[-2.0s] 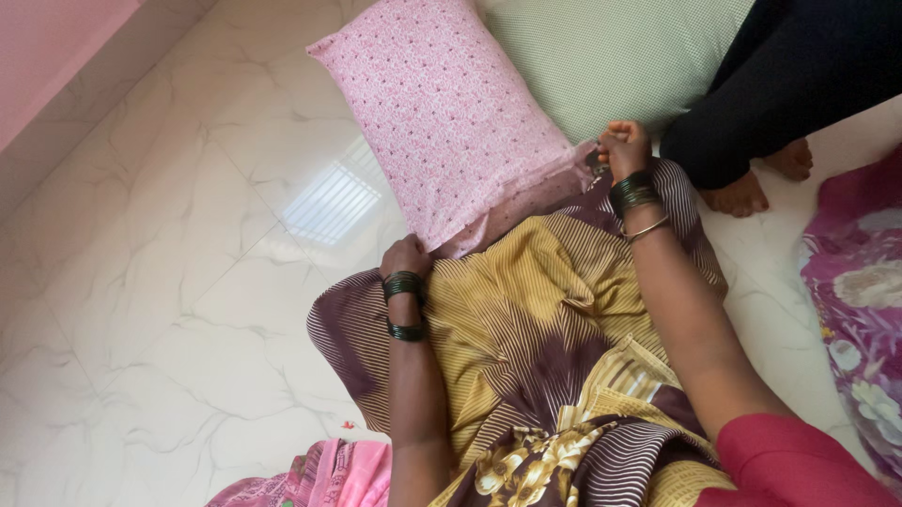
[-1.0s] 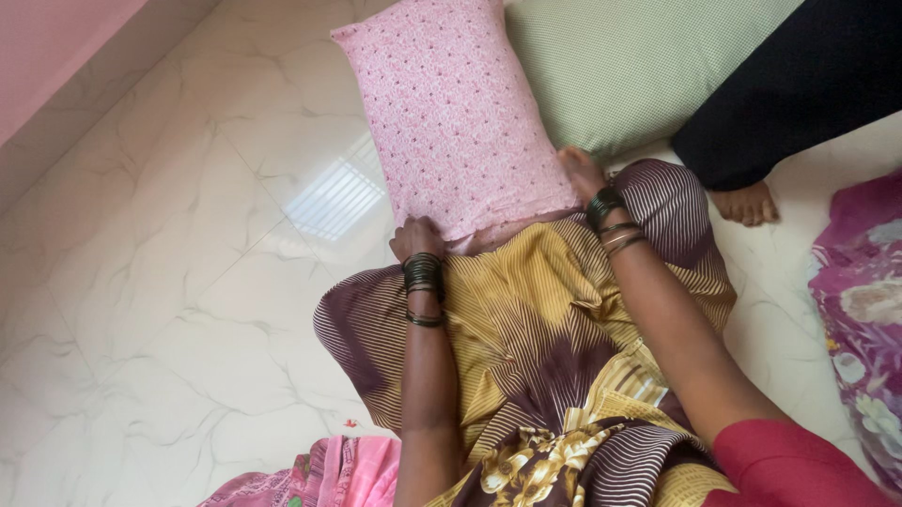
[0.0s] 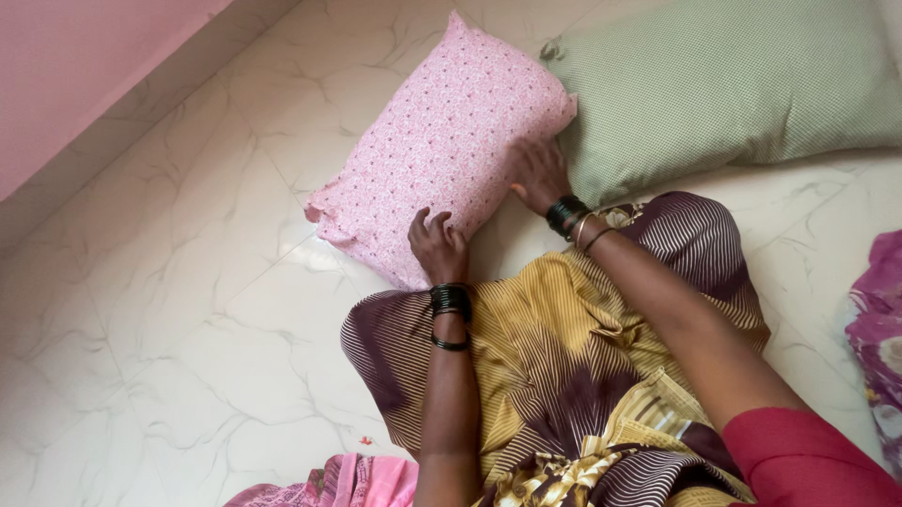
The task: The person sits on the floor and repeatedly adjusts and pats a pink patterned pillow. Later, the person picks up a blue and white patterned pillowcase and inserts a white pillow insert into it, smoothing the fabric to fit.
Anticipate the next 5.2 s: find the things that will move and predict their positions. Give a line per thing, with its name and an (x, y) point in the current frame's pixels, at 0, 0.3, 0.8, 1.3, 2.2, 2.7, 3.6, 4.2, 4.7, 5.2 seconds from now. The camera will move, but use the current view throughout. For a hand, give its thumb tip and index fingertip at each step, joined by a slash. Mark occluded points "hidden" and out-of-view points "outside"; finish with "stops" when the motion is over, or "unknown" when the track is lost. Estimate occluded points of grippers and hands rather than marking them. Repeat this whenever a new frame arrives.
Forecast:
pink patterned pillow: (440, 149) (438, 148) (509, 185) (481, 196) (489, 207) (489, 226) (457, 167) (457, 171) (524, 223) (528, 216)
left hand: (449, 231)/(447, 217) (494, 245)/(497, 235) (506, 253)/(486, 235) (441, 243)/(451, 226) (510, 276)/(507, 275) (538, 246)/(521, 203) (502, 178)/(479, 148) (489, 179)/(467, 151) (635, 213)/(627, 171) (636, 222)/(628, 180)
right hand: (513, 188)/(509, 150) (495, 187)/(485, 180) (507, 190)/(514, 197) (490, 221)/(497, 213) (521, 244)/(525, 238) (531, 305)/(530, 296) (590, 191)/(598, 188) (562, 196)/(556, 197) (651, 272)/(646, 279) (655, 275)/(652, 260)

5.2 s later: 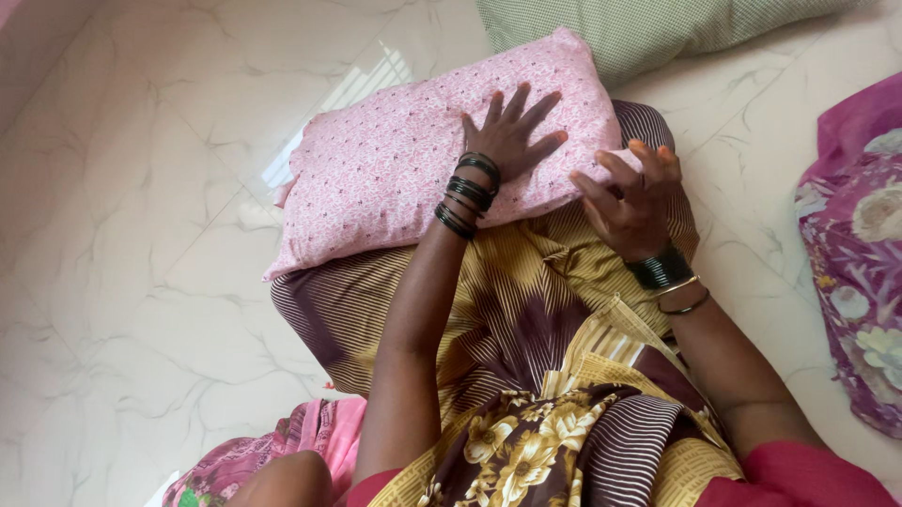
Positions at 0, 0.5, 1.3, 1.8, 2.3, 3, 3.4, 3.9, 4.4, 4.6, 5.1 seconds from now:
pink patterned pillow: (451, 152) (475, 144) (493, 142) (482, 152) (482, 140) (493, 137) (510, 145) (494, 156) (493, 161) (491, 162) (487, 165)
left hand: (566, 141)/(555, 97) (431, 166)/(423, 148) (430, 259)/(424, 253) (368, 294)/(371, 272) (359, 301)/(342, 273) (325, 258)/(328, 258) (297, 256)/(311, 252) (395, 257)/(370, 248) (453, 212)/(449, 229) (469, 205)/(457, 226) (498, 258)/(466, 252)
right hand: (586, 194)/(578, 179) (641, 156)/(639, 159) (479, 258)/(485, 234) (464, 276)/(460, 274) (452, 245)/(453, 234) (410, 224)/(418, 217) (477, 227)/(476, 188) (504, 192)/(516, 187) (488, 197)/(503, 201) (475, 196)/(497, 200) (474, 219)/(496, 219)

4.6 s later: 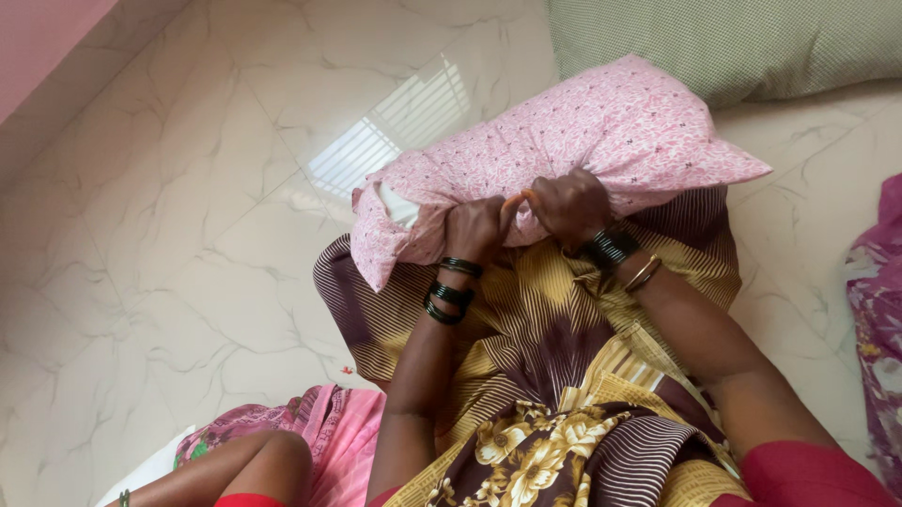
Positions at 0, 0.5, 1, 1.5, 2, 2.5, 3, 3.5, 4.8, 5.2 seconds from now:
pink patterned pillow: (547, 162) (541, 166) (489, 94) (424, 70) (481, 111) (478, 120) (482, 122) (483, 122) (469, 99) (480, 140)
left hand: (519, 201)/(502, 221) (536, 259)/(504, 249) (391, 103)/(398, 114) (395, 152)/(418, 140) (514, 169)/(539, 187) (432, 162)/(411, 142) (439, 160)/(390, 137) (442, 164)/(392, 139) (322, 177)/(322, 167) (311, 188)/(317, 183)
right hand: (526, 192)/(546, 200) (521, 215)/(541, 219) (590, 219)/(601, 212) (574, 199)/(577, 188) (533, 175)/(533, 142) (531, 188)/(530, 185) (511, 200)/(528, 202) (477, 109)/(485, 80) (622, 85)/(616, 54) (636, 81)/(617, 79)

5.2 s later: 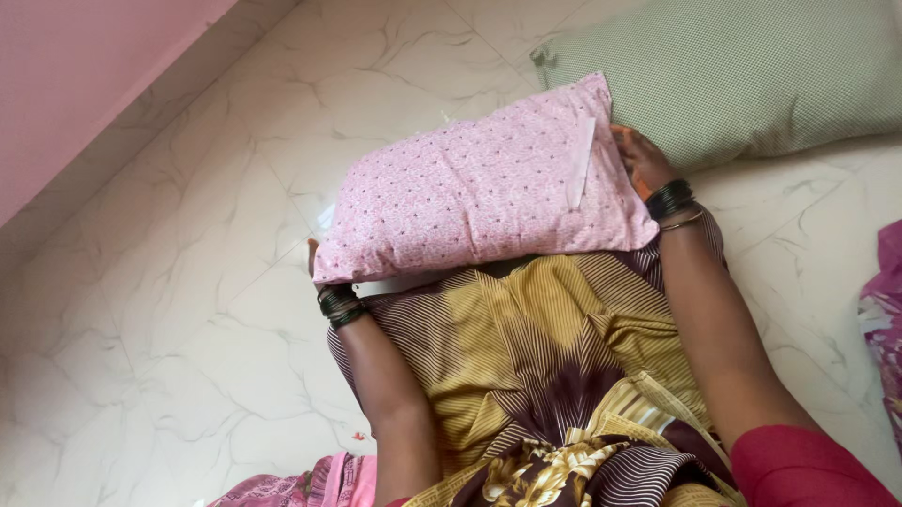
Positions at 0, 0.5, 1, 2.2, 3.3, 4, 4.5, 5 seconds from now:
left hand: (322, 233)/(328, 227) (354, 243)/(335, 234) (423, 216)/(409, 203) (428, 221)/(412, 205) (426, 217)/(411, 203) (439, 216)/(410, 199) (463, 250)/(449, 235) (465, 255)/(452, 241)
right hand: (627, 132)/(609, 129) (616, 152)/(615, 139) (582, 104)/(578, 96) (569, 81)/(559, 84) (521, 172)/(531, 135) (550, 212)/(513, 178) (561, 247)/(550, 211) (455, 209)/(454, 168)

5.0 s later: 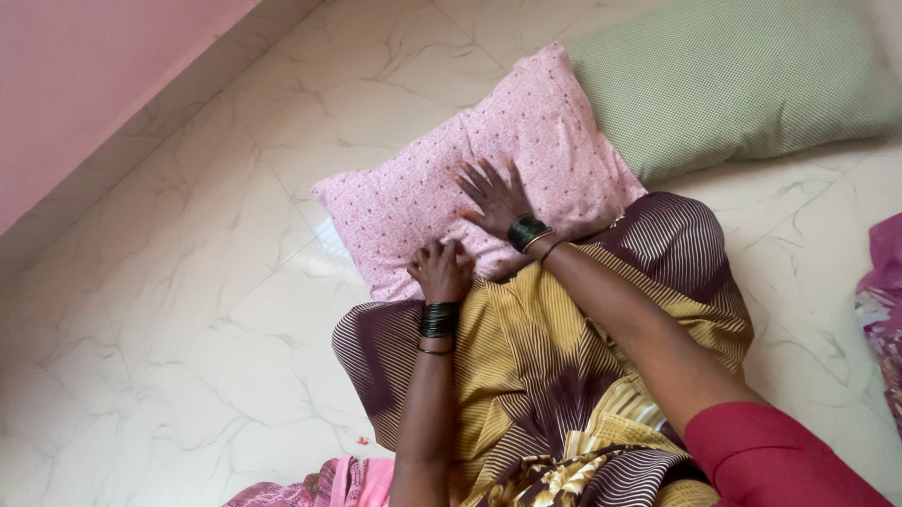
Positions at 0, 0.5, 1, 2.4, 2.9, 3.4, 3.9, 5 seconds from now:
pink patterned pillow: (476, 180) (479, 187) (482, 184) (487, 182) (487, 182) (482, 181) (429, 127) (448, 139)
left hand: (469, 261)/(457, 247) (460, 209)/(440, 184) (461, 212)/(439, 187) (490, 234)/(457, 199) (486, 233)/(460, 199) (495, 253)/(487, 246) (444, 215)/(404, 196) (411, 223)/(386, 201)
right hand: (460, 215)/(458, 175) (499, 264)/(506, 219) (527, 162)/(548, 121) (464, 200)/(473, 161) (518, 186)/(543, 147) (537, 192)/(550, 159) (507, 222)/(505, 210) (583, 220)/(586, 224)

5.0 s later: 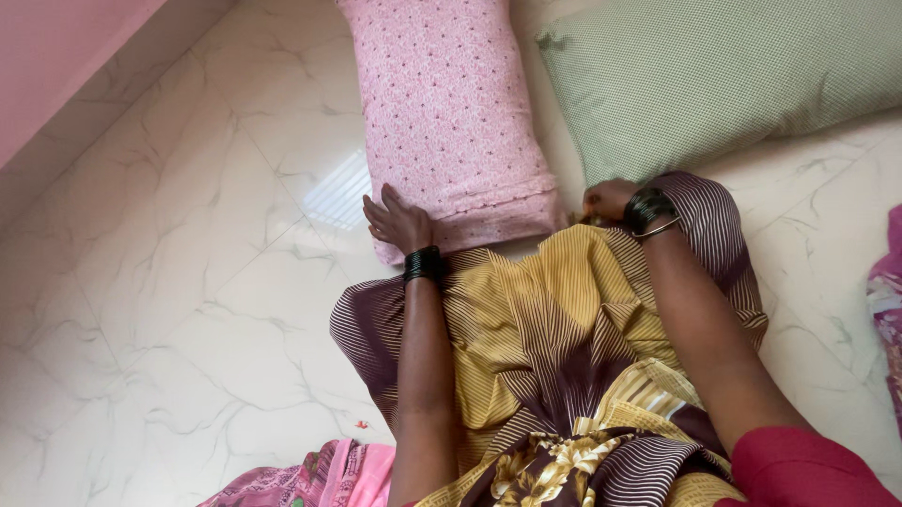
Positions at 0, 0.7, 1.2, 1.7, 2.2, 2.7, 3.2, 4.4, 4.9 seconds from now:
pink patterned pillow: (448, 120) (447, 117) (450, 130) (447, 129) (449, 130) (490, 148) (487, 146) (486, 137) (486, 137)
green checked pillow: (726, 73) (726, 73) (726, 73) (726, 73) (767, 51) (727, 71) stops
left hand: (409, 208)/(383, 185) (427, 194)/(399, 177) (472, 193)/(449, 168) (485, 224)/(467, 166) (429, 228)/(442, 188) (460, 252)/(467, 211) (442, 193)/(429, 167) (448, 197)/(425, 174) (460, 175)/(437, 149)
right hand: (587, 205)/(589, 209) (537, 174)/(536, 181) (506, 255)/(503, 253) (515, 217)/(514, 216) (641, 129)/(673, 113) (616, 121)/(636, 118) (594, 125)/(607, 108) (514, 148)/(522, 113) (534, 135)/(552, 98)

